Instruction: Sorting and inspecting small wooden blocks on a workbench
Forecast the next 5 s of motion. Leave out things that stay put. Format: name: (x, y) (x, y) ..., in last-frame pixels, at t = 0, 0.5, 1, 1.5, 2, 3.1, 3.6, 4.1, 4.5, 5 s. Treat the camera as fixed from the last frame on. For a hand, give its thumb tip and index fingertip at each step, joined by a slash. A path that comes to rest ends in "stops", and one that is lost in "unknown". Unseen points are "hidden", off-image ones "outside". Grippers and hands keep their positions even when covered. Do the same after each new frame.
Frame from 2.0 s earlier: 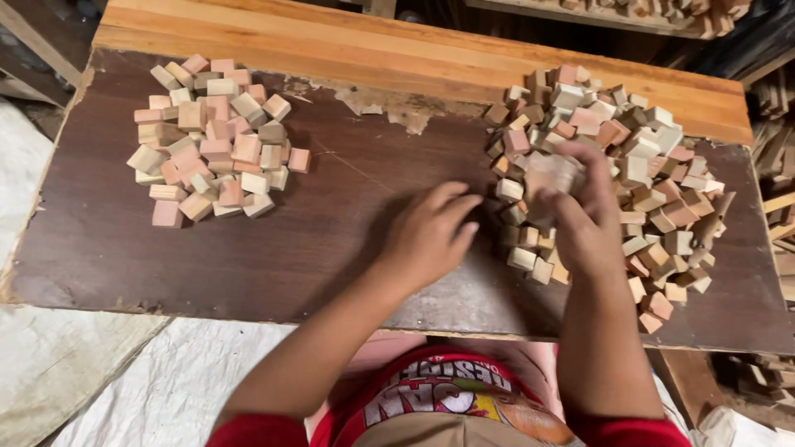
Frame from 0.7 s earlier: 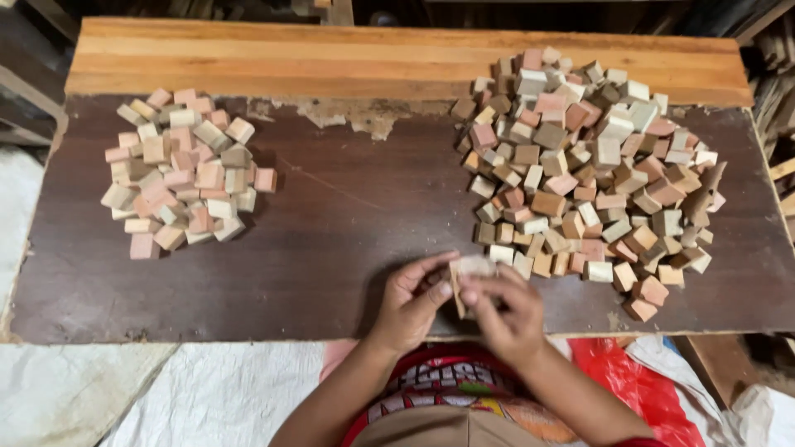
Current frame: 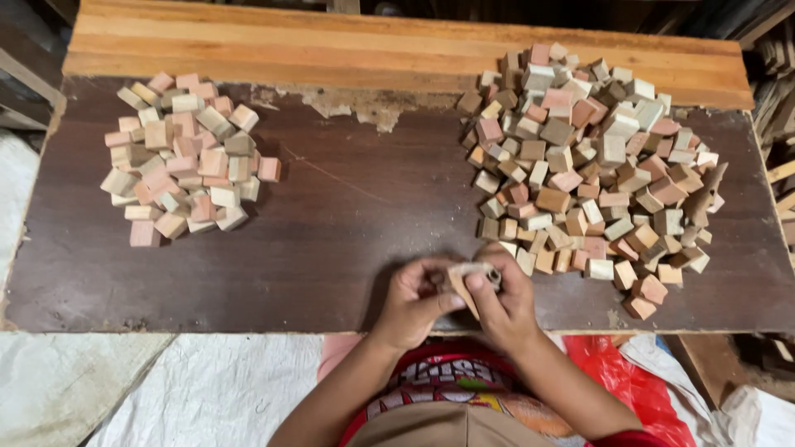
folded piece of sandpaper: (470, 279) (462, 296) (480, 267) (479, 260) (479, 250) (474, 268) (467, 254) (465, 254) (469, 269) (476, 231)
pale cream wooden block: (445, 283) (442, 289) (458, 292) (457, 289) (460, 289) (446, 279) (458, 285) (458, 284) (450, 271) (461, 279)
left hand: (468, 299)/(456, 264) (468, 306)/(457, 267) (463, 311)/(452, 275) (464, 310)/(457, 267) (463, 313)/(455, 264) (454, 297)/(449, 258) (464, 306)/(458, 266) (465, 302)/(454, 268) (464, 283)/(455, 251) (465, 297)/(458, 261)
right hand: (471, 274)/(470, 275) (464, 294)/(469, 294) (478, 268)/(480, 270) (473, 259)/(476, 271) (484, 250)/(490, 263) (462, 269)/(481, 290) (464, 251)/(478, 280) (466, 250)/(479, 279) (470, 261)/(472, 293) (480, 228)/(482, 258)

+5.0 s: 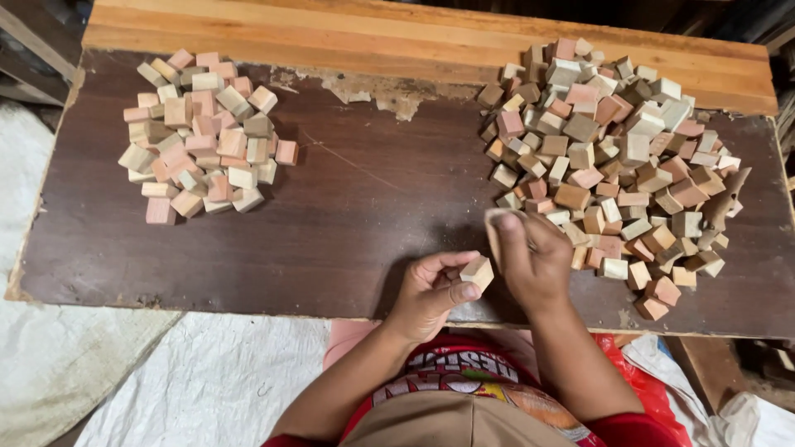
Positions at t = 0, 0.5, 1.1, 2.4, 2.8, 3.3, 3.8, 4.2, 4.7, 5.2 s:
folded piece of sandpaper: (496, 225) (476, 261) (474, 251) (468, 246) (470, 272) (482, 257) (478, 272) (497, 249) (466, 271) (504, 252)
pale cream wooden block: (477, 273) (458, 262) (460, 268) (462, 274) (464, 292) (460, 280) (460, 285) (464, 291) (460, 287) (454, 278)
left hand: (480, 290)/(474, 255) (473, 272)/(471, 240) (477, 277)/(478, 252) (460, 290)/(452, 268) (474, 301)/(462, 261) (469, 303)/(463, 264) (468, 312)/(462, 266) (468, 317)/(463, 270) (469, 308)/(460, 263) (463, 292)/(459, 258)
right hand: (500, 222)/(500, 253) (473, 260)/(481, 289) (465, 245)/(488, 277) (466, 248)/(491, 273) (462, 280)/(478, 282) (492, 266)/(508, 263) (471, 282)/(494, 276) (513, 248)/(523, 259) (468, 269)/(496, 277) (527, 233)/(520, 265)

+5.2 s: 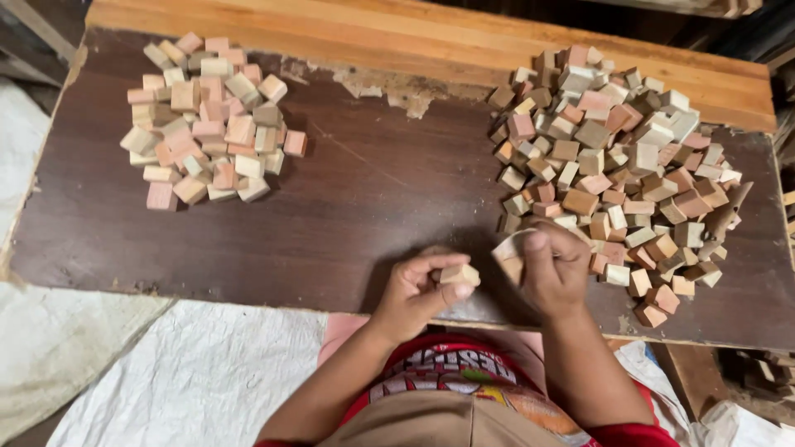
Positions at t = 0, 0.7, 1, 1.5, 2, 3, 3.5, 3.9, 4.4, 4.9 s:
folded piece of sandpaper: (511, 253) (496, 265) (513, 268) (471, 262) (475, 271) (329, 133) (269, 81) (567, 123) (587, 268) (507, 249)
pale cream wooden block: (460, 277) (462, 276) (440, 264) (469, 278) (465, 280) (287, 111) (238, 100) stops
grey-beige wooden block: (515, 205) (515, 205) (515, 205) (515, 205) (515, 205) hidden hidden hidden (520, 196) (499, 265)
left hand: (468, 291)/(465, 257) (473, 290)/(464, 264) (452, 276)/(436, 248) (475, 283)/(466, 284) (471, 283)/(470, 277) (267, 186)/(235, 174) (241, 189)/(226, 179) (487, 210)/(495, 184) (519, 204)/(525, 190) (491, 270)/(494, 242)
right hand: (534, 234)/(525, 266) (514, 257)/(505, 279) (539, 256)/(526, 280) (476, 255)/(494, 264) (485, 257)/(494, 283) (300, 121)/(307, 115) (260, 80)/(279, 80) (555, 128)/(565, 104) (601, 263)/(613, 240) (511, 241)/(512, 248)

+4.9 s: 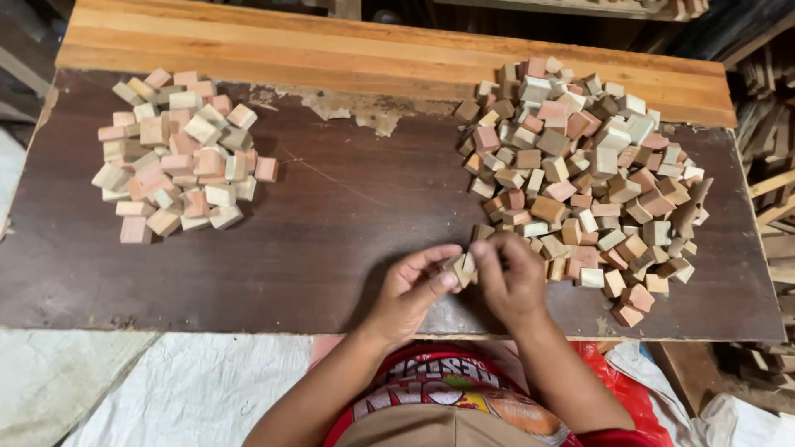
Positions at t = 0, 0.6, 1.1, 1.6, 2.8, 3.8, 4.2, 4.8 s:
folded piece of sandpaper: (473, 255) (465, 255) (452, 260) (454, 263) (465, 246) (447, 254) (448, 244) (468, 257)
grey-beige wooden block: (460, 272) (447, 274) (439, 265) (442, 261) (454, 271) (437, 258) (439, 264) (452, 266)
left hand: (455, 277)/(458, 249) (446, 279)/(450, 251) (444, 271)/(445, 243) (445, 265)/(441, 241) (451, 269)/(453, 248) (444, 256)/(443, 232) (442, 265)/(442, 242) (467, 278)/(460, 252)
right hand: (476, 246)/(478, 253) (465, 241)/(477, 261) (456, 240)/(460, 272) (458, 241)/(461, 271) (480, 225)/(481, 253) (447, 233)/(452, 268) (447, 224)/(458, 251) (477, 236)/(474, 266)

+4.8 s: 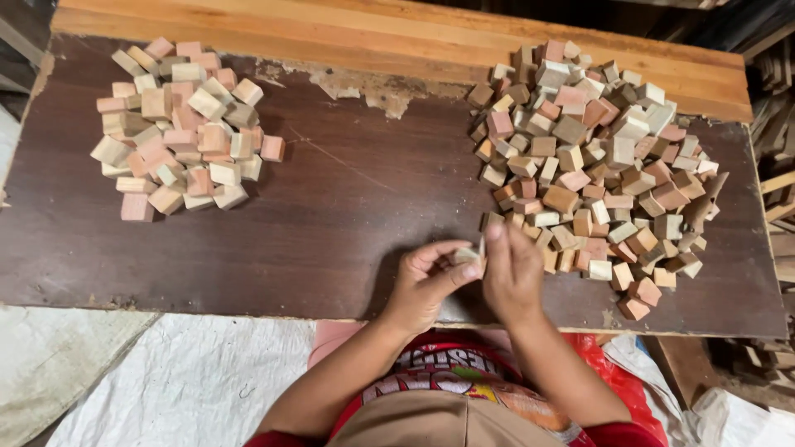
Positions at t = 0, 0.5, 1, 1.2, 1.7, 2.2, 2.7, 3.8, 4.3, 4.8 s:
folded piece of sandpaper: (482, 248) (477, 258) (484, 236) (487, 234) (466, 256) (480, 231) (479, 271) (480, 260) (472, 247) (474, 239)
grey-beige wooden block: (467, 257) (459, 244) (473, 262) (463, 254) (457, 259) (478, 276) (468, 279) (460, 268) (464, 266) (467, 269)
left hand: (480, 269)/(473, 243) (463, 252)/(464, 230) (480, 272)/(476, 247) (467, 258)/(467, 240) (460, 253)/(465, 240) (483, 284)/(483, 262) (480, 286)/(476, 274) (463, 282)/(459, 249) stops
right hand: (493, 227)/(487, 258) (497, 232)/(490, 269) (503, 216)/(495, 249) (507, 215)/(498, 244) (467, 243)/(466, 250) (493, 209)/(490, 219) (486, 255)/(494, 283) (501, 237)/(496, 248) (484, 233)/(480, 260) (489, 224)/(482, 252)

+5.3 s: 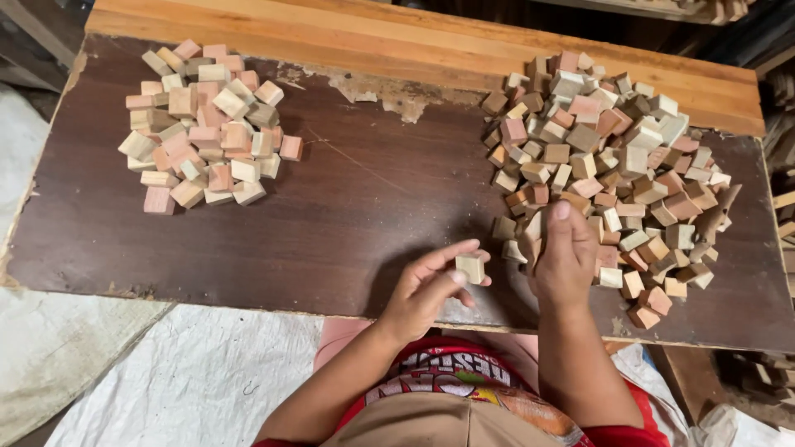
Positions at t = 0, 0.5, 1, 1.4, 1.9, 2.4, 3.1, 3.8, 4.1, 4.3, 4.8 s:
folded piece of sandpaper: (533, 236) (481, 263) (485, 257) (480, 258) (498, 261) (484, 256) (480, 274) (472, 262) (464, 252) (416, 247) (285, 111)
grey-beige wooden block: (470, 268) (471, 277) (451, 270) (467, 275) (469, 282) (468, 285) (446, 267) (455, 283) (427, 270) (382, 239) (261, 123)
left hand: (469, 273)/(478, 240) (480, 290)/(476, 261) (454, 277)/(447, 251) (469, 276)/(468, 258) (469, 280)/(471, 260) (470, 299)/(460, 262) (447, 273)/(442, 251) (462, 293)/(450, 274) (435, 284)/(425, 263) (380, 254)/(371, 228) (262, 200)/(236, 177)
right hand: (565, 207)/(537, 234) (497, 246)/(488, 257) (496, 233)/(491, 261) (502, 234)/(496, 270) (518, 234)/(512, 271) (495, 233)/(496, 266) (496, 252)/(488, 283) (478, 237)/(486, 269) (449, 244)/(444, 227) (394, 257)/(388, 234) (272, 127)/(277, 118)

